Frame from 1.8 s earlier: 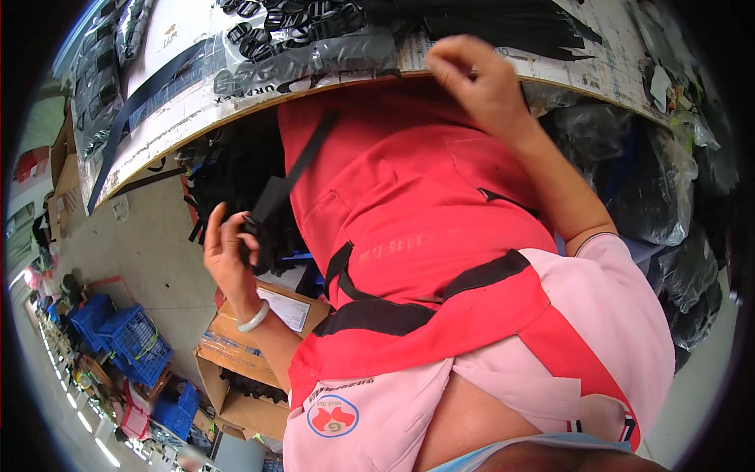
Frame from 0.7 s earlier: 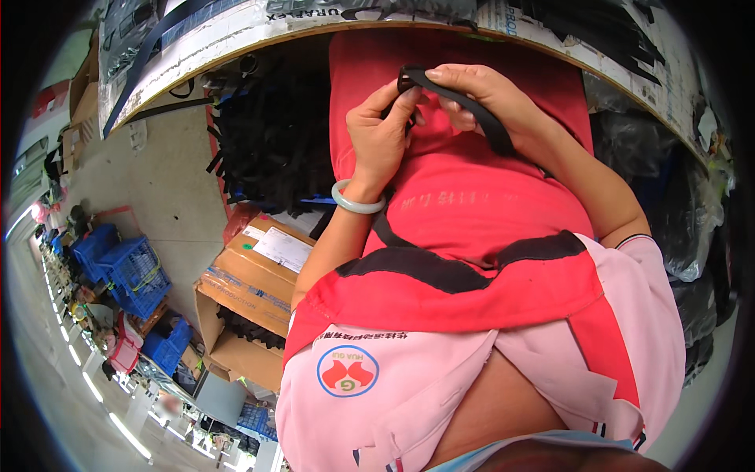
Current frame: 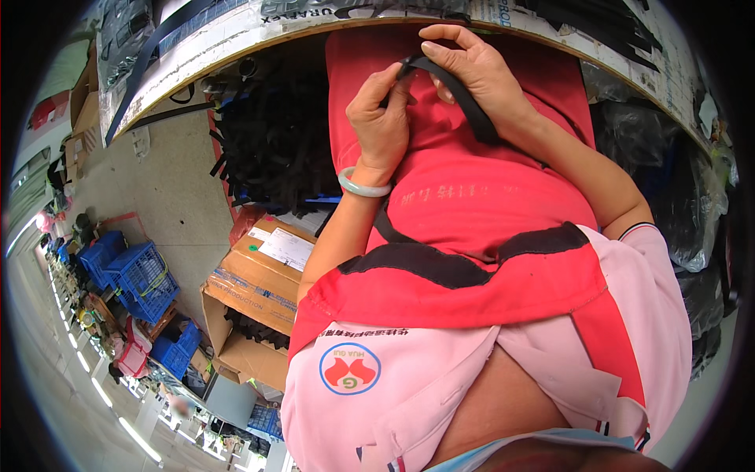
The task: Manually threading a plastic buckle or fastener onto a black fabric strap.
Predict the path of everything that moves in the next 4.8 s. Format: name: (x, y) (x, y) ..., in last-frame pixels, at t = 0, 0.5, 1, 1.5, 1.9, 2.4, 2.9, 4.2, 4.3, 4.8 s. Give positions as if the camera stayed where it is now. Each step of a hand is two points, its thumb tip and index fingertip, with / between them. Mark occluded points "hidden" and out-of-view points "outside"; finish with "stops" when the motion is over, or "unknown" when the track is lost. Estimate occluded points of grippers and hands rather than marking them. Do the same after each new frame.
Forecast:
black fabric strap: (460, 94) (434, 89) (429, 84) (369, 118) hidden hidden hidden hidden hidden hidden
black fabric strap: hidden hidden hidden hidden (572, 17) (463, 97) (433, 84) (430, 75) (439, 88) (440, 77)
black plastic buckle: (406, 67) (410, 76) (416, 66) (313, 152) hidden hidden hidden hidden hidden hidden
black plastic buckle: hidden hidden hidden hidden (330, 116) (400, 81) (398, 77) (388, 60) (392, 63) (400, 58)
left hand: (407, 78)/(403, 63) (397, 79)/(409, 73) (408, 71)/(411, 64) (294, 141)/(306, 133) (335, 116)/(331, 97) (401, 82)/(408, 70) (405, 74)/(411, 65) (387, 67)/(395, 72) (393, 70)/(405, 75) (406, 72)/(400, 60)
right hand: (431, 48)/(421, 44) (424, 70)/(423, 69) (427, 66)/(431, 64) (485, 44)/(488, 33) (560, 14)/outside (443, 79)/(439, 73) (438, 78)/(437, 76) (421, 58)/(416, 60) (426, 71)/(422, 74) (421, 48)/(415, 54)

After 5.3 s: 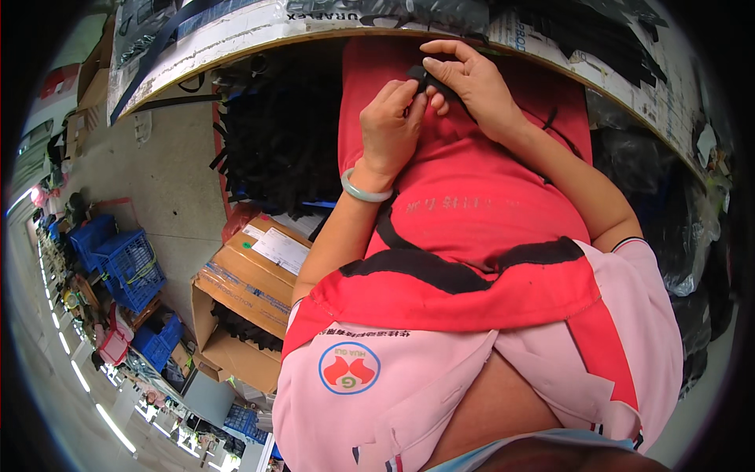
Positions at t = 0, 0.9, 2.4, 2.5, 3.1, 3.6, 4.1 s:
black fabric strap: hidden hidden hidden hidden (460, 120) (464, 112) (438, 92)
black plastic buckle: hidden hidden (379, 89) (396, 86) (407, 80) (421, 79) (414, 79)
left hand: (423, 95)/(422, 83) (418, 84)/(418, 75) (371, 87)/(376, 80) (382, 81)/(388, 76) (406, 88)/(405, 80) (418, 98)/(415, 85) (407, 82)/(417, 78)
right hand: (431, 62)/(423, 56) (437, 83)/(439, 78) outside outside (428, 88)/(429, 103) (432, 62)/(425, 72) (441, 82)/(442, 80)

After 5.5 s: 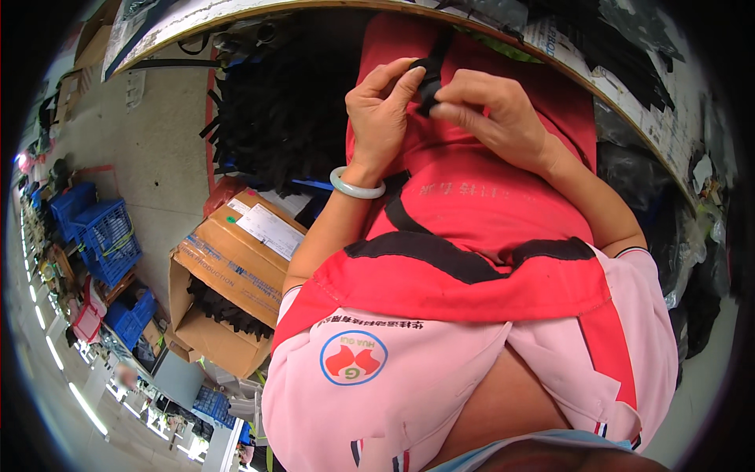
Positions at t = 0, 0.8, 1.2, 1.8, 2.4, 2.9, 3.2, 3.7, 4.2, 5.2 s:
black fabric strap: (429, 85) (447, 85) (401, 72) hidden hidden hidden hidden hidden hidden hidden
black plastic buckle: (422, 70) (441, 72) (372, 118) hidden hidden hidden hidden hidden hidden hidden
black plastic buckle: hidden hidden hidden hidden hidden hidden (508, 15) (505, 43) (514, 64) (519, 79)
handful of black plastic buckles: hidden hidden hidden outside outside outside (478, 14) (476, 73) (484, 87) (482, 84)
left hand: (417, 71)/(417, 60) (436, 81)/(435, 66) (360, 120)/(366, 109) outside outside outside (509, 21)/(512, 2) (491, 39)/(497, 47) (506, 63)/(506, 67) (509, 86)/(509, 76)
right hand: (443, 117)/(435, 108) (457, 62)/(454, 77) (459, 38)/(458, 51) (455, 101)/(450, 97) (467, 100)/(462, 100) (483, 67)/(475, 67) (528, 17)/(513, 24) (539, 65)/(540, 58) (596, 53)/(599, 43) (536, 72)/(521, 71)

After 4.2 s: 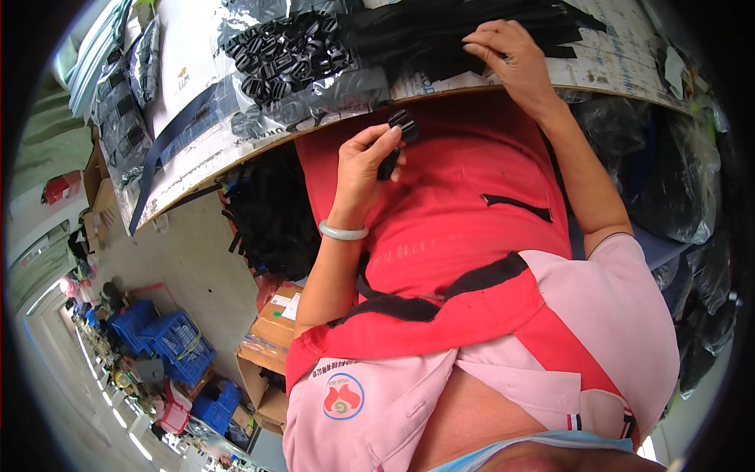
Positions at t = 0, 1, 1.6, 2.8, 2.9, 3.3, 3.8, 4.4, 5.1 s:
black fabric strap: hidden (439, 154) (416, 151) hidden hidden hidden hidden hidden hidden
black fabric strap: hidden hidden hidden hidden hidden hidden (470, 66) (468, 115) (430, 167)
black plastic buckle: (403, 125) (412, 139) (404, 135) hidden hidden hidden hidden hidden hidden
black plastic buckle: hidden hidden hidden hidden (360, 185) (362, 167) (381, 154) (378, 150) (387, 146)
handful of black plastic buckles: (388, 164) (384, 164) (395, 176) (363, 208) (360, 210) (365, 205) (372, 196) (364, 187) (373, 188)
left hand: (394, 132)/(400, 131) (407, 151)/(402, 142) (396, 140)/(398, 132) (339, 189)/(345, 175) (339, 178)/(358, 167) (360, 173)/(367, 170) (375, 161)/(382, 159) (377, 159)/(380, 157) (387, 161)/(382, 153)
right hand: (473, 52)/(469, 38) (419, 124)/(412, 128) (422, 153)/(437, 158) (356, 205)/(360, 205) (365, 185)/(372, 188) (380, 173)/(384, 175) (442, 63)/(436, 48) (454, 104)/(446, 86) (396, 134)/(393, 140)

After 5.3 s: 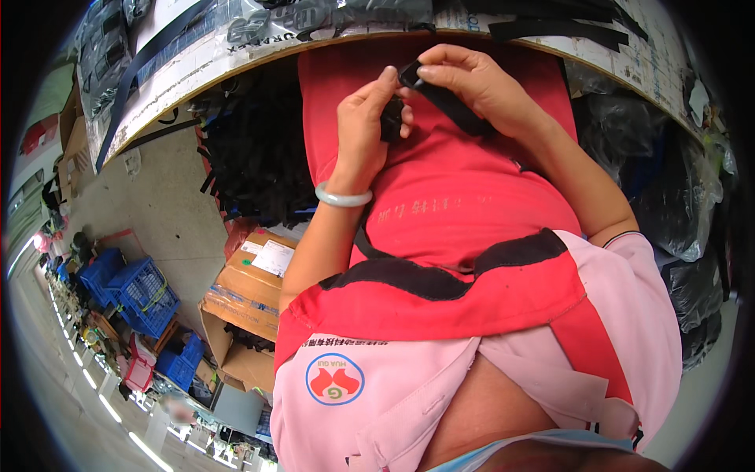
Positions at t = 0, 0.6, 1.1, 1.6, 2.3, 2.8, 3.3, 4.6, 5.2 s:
black fabric strap: (453, 106) (422, 90) (332, 146) hidden hidden hidden hidden hidden hidden
black fabric strap: hidden hidden hidden (524, 64) (444, 85) (442, 108) (442, 102) (420, 98) (283, 179)
black plastic buckle: (409, 76) (413, 71) (274, 187) hidden hidden hidden hidden hidden hidden
black plastic buckle: hidden hidden hidden (348, 123) (407, 98) (396, 79) (400, 80) (410, 82) hidden
left hand: (401, 82)/(407, 83) (406, 81)/(407, 73) (256, 181)/(258, 165) (364, 122)/(336, 71) (403, 101)/(410, 102) (399, 94)/(403, 85) (399, 95)/(398, 80) (398, 91)/(399, 79) (222, 195)/(227, 171)
right hand: (427, 65)/(417, 68) (425, 74)/(425, 67) (429, 82)/(430, 76) (497, 70)/(488, 54) (425, 67)/(423, 75) (419, 81)/(419, 100) (421, 73)/(412, 78) (428, 78)/(426, 85) (378, 114)/(378, 112)

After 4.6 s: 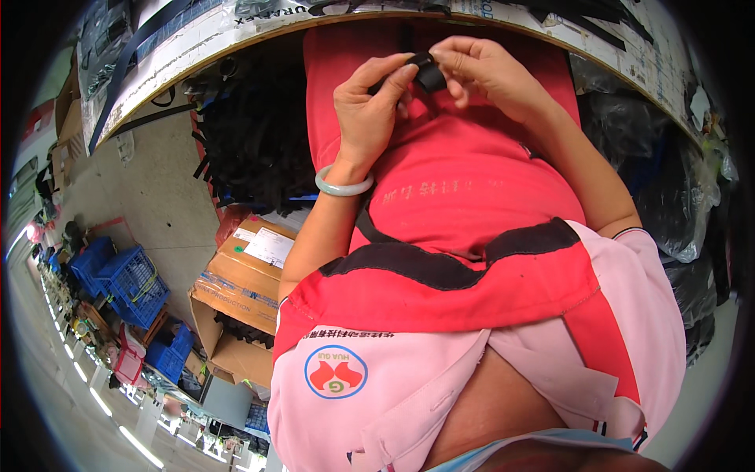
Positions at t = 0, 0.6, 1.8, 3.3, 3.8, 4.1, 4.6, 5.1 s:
black fabric strap: (431, 79) (285, 156) hidden hidden hidden hidden hidden hidden
black fabric strap: hidden hidden (531, 13) (429, 79) (402, 80) (286, 126) hidden hidden
black plastic buckle: hidden hidden (406, 55) (413, 55) (393, 110) hidden hidden hidden
black plastic buckle: hidden hidden hidden hidden hidden (209, 207) (357, 87) (387, 61)
left hand: (409, 70)/(411, 59) (219, 170)/(225, 147) (402, 60)/(411, 65) (407, 62)/(406, 54) (376, 113)/(383, 110) (190, 183)/(194, 174) (355, 88)/(363, 72) (379, 68)/(394, 74)
right hand: (440, 59)/(437, 67) (388, 92)/(386, 92) (502, 3)/outside (437, 79)/(454, 93) (416, 57)/(418, 67) outside (478, 28)/(477, 7) (480, 34)/(479, 15)

